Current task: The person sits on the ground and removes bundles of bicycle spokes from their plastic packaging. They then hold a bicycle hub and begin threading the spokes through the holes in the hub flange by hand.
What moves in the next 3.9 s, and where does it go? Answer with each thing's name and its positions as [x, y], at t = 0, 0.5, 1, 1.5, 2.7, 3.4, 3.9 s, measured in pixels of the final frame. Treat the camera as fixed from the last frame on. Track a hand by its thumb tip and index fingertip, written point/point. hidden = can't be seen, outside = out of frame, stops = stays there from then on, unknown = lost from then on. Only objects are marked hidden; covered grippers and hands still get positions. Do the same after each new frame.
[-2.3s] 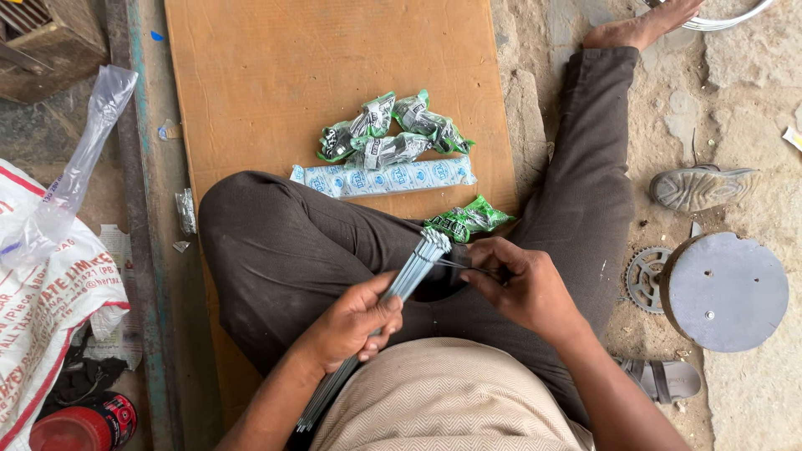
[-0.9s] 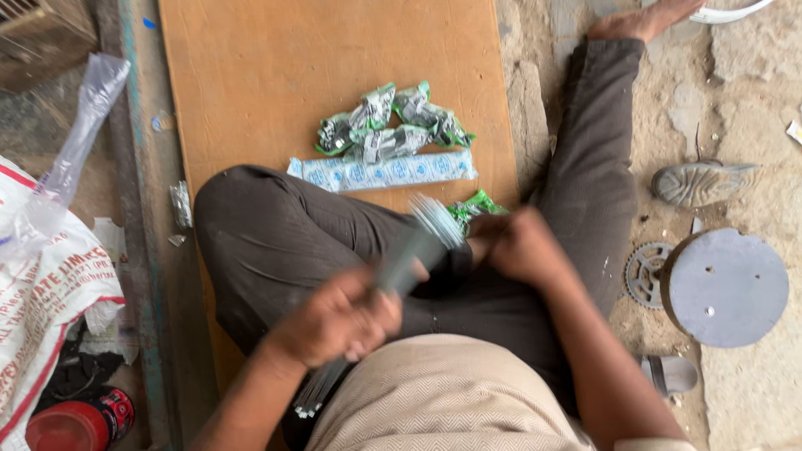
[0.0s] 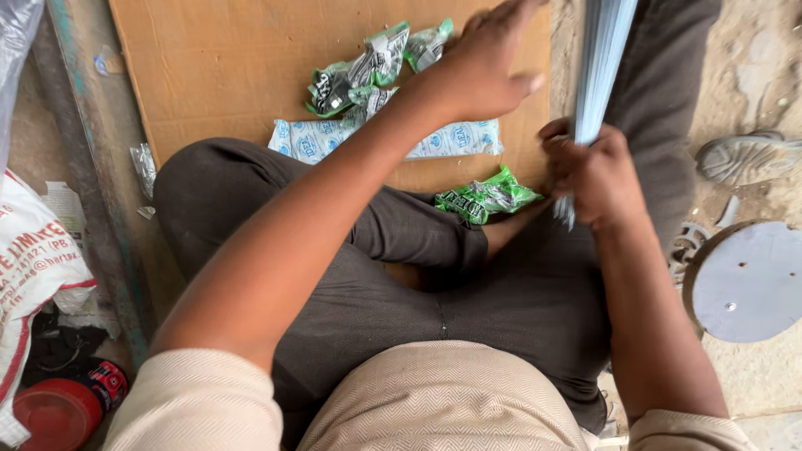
bundle of steel spokes: [599, 81] [579, 54] [453, 61] [458, 73] [451, 65] stops
long blue and white spoke packet: [420, 139] [442, 49] [336, 72] [336, 64] stops
green and clear hub packet: [357, 73] [307, 31] [229, 3] [255, 34] stops
green and clear hub packet: [429, 45] [346, 10] outside outside stops
green and clear hub packet: [372, 103] [315, 79] [307, 42] [309, 35] stops
green and clear hub packet: [486, 198] [486, 198] [486, 198] [521, 189] [472, 118] [424, 95] [466, 133]
left hand: [548, 83]/[548, 2] [417, 71]/[427, 21] outside [493, 213]/[493, 202] [449, 137]/[469, 72] [431, 115]/[451, 49] [456, 175]/[496, 89]
right hand: [550, 147]/[543, 142] [539, 123]/[540, 125] [488, 112]/[499, 97] [496, 123]/[506, 82] [503, 97]/[484, 96] [467, 78]/[476, 44] [492, 108]/[484, 99]

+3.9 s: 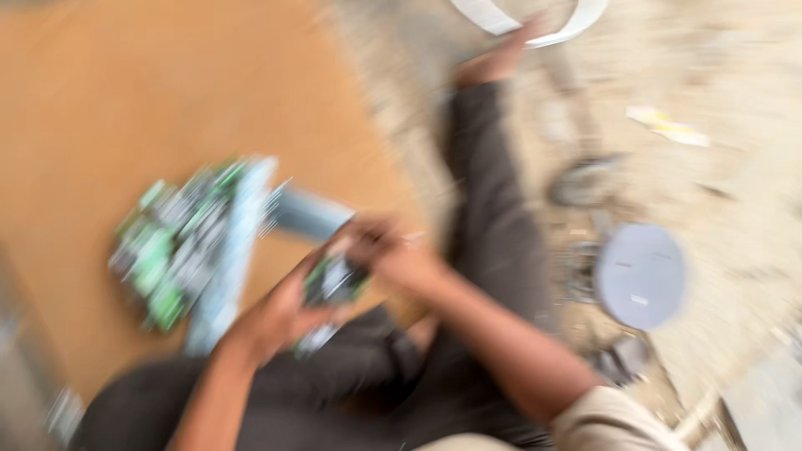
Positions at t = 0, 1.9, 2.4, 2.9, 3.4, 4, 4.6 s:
green and clear hub packet: [331, 288] [223, 270] [327, 302] [349, 282] [372, 300] [328, 253] [364, 300]
torn green plastic scrap: hidden [638, 206] hidden hidden hidden hidden [607, 259]
left hand: [344, 318]/[340, 245] [221, 275]/[226, 253] [344, 299]/[328, 245] [376, 312]/[374, 295] [371, 323]/[370, 303] [304, 228]/[324, 233] [363, 289]/[368, 276]
right hand: [349, 253]/[340, 249] [597, 219]/[657, 195] [341, 257]/[333, 255] [352, 249]/[333, 263] [364, 224]/[364, 247] [382, 306]/[378, 307] [458, 297]/[452, 258]

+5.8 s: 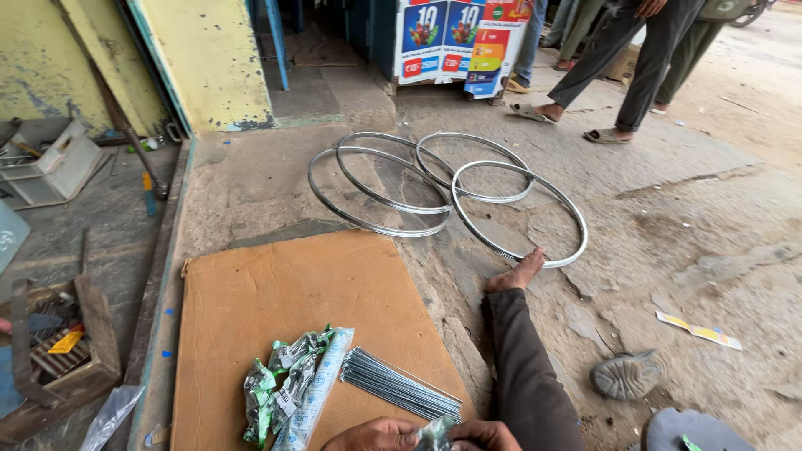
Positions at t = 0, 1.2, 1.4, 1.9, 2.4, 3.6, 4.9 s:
green and clear hub packet: [435, 436] [140, 375] [190, 359] [412, 406] hidden hidden hidden
black bicycle hub: hidden [485, 371] [418, 412] outside [377, 449] [362, 436] [338, 395]
right hand: [466, 435]/[458, 426] [534, 368]/[529, 363] [459, 391]/[454, 393] [420, 430]/[417, 425] outside outside [405, 342]/[403, 336]

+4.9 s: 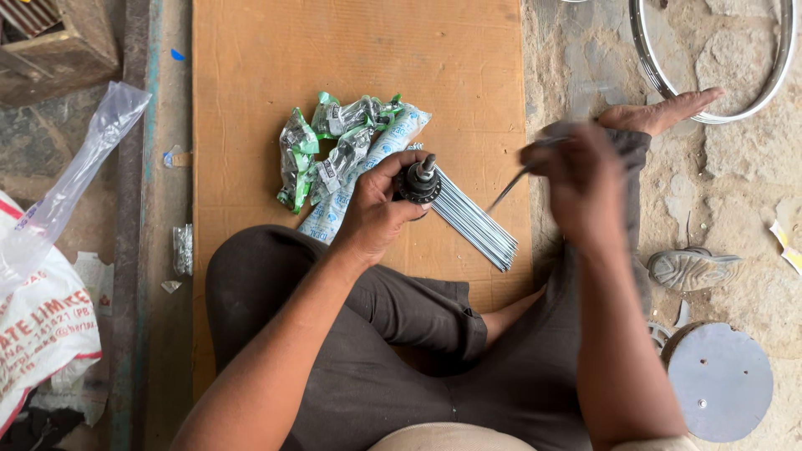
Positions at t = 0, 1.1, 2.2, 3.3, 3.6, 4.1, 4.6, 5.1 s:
black bicycle hub: [419, 182] [428, 204] [434, 233] [442, 271] [441, 283] [440, 278] [440, 261] [438, 254]
small bunch of steel spokes: [520, 178] [612, 191] [621, 199] [604, 267] [600, 271] [591, 274] [542, 231] [619, 247]
left hand: [428, 205]/[433, 162] [429, 228]/[449, 188] [421, 255]/[458, 210] [419, 284]/[474, 259] [415, 289]/[476, 271] [418, 285]/[482, 268] [422, 268]/[476, 242] [422, 264]/[469, 231]
right hand: [537, 153]/[537, 143] [670, 169]/[699, 162] [634, 201]/[648, 176] [663, 259]/[663, 250] [682, 266]/[675, 253] [666, 275]/[655, 263] [555, 234]/[546, 240] [785, 230]/[748, 202]

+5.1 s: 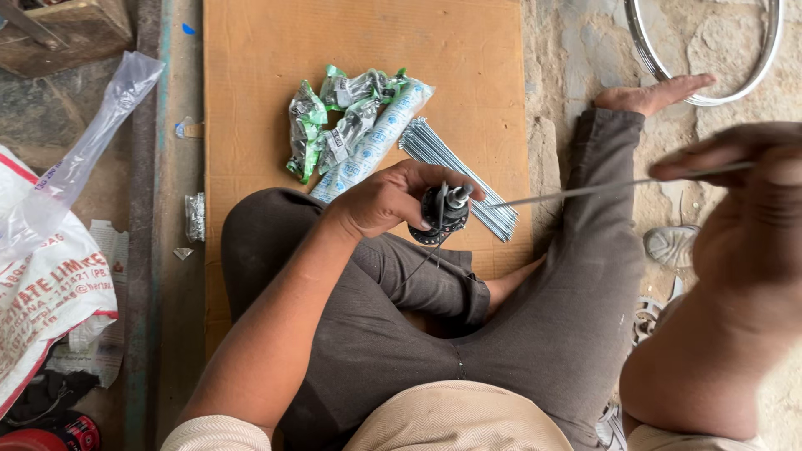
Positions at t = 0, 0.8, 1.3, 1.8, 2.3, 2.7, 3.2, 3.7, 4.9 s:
black bicycle hub: [441, 210] [439, 217] [437, 221] [442, 225] [470, 186] [533, 100] [483, 32] [467, 3] [456, 58]
small bunch of steel spokes: [614, 185] [555, 203] [557, 193] [549, 140] [478, 234] [474, 179] [464, 100] hidden [410, 124]
left hand: [425, 222]/[472, 188] [420, 225]/[471, 191] [412, 229]/[471, 196] [419, 235]/[481, 204] [444, 208]/[503, 160] [576, 118]/[612, 77] [516, 5]/[518, 8] outside [491, 41]/[507, 24]
right hand: [765, 151]/[732, 130] [692, 181]/[663, 153] [644, 155]/[645, 142] [548, 143]/[542, 143] [508, 247]/[516, 135] [481, 151]/[483, 132] [464, 170]/[467, 156] [457, 185]/[465, 179] [776, 16]/[763, 2]

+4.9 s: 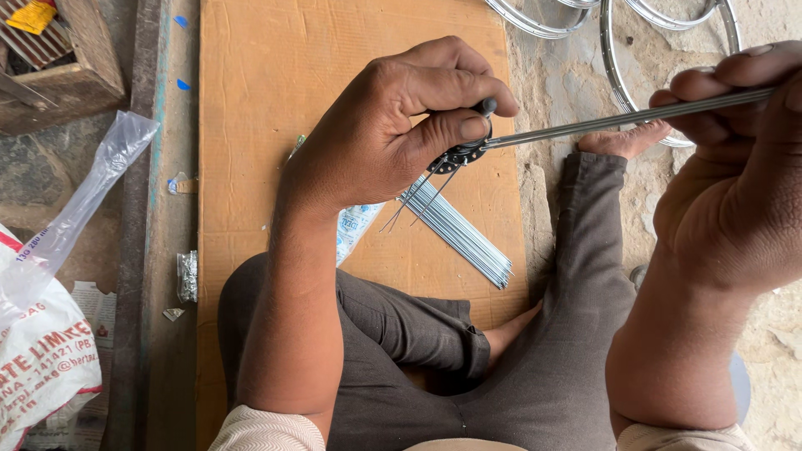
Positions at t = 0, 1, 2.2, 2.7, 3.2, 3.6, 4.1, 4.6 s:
black bicycle hub: [460, 143] [458, 155] [450, 148] [456, 155] [453, 157] [453, 163] [449, 167] [439, 154]
small bunch of steel spokes: [633, 118] [635, 114] [643, 91] [596, 79] [604, 83] [594, 76] [519, 84] [447, 179]
left hand: [495, 130]/[510, 112] [498, 157]/[514, 138] [476, 125]/[491, 110] [476, 128]/[498, 117] [481, 119]/[493, 106] [483, 127]/[486, 73] [477, 127]/[490, 25] [460, 108]/[473, 5]
right hand: [764, 113]/[750, 99] [755, 103]/[727, 93] [670, 23]/[674, 24] [681, 31]/[673, 11] [697, 35]/[678, 30] [668, 45]/[647, 40] [507, 130]/[519, 68] [455, 187]/[450, 175]

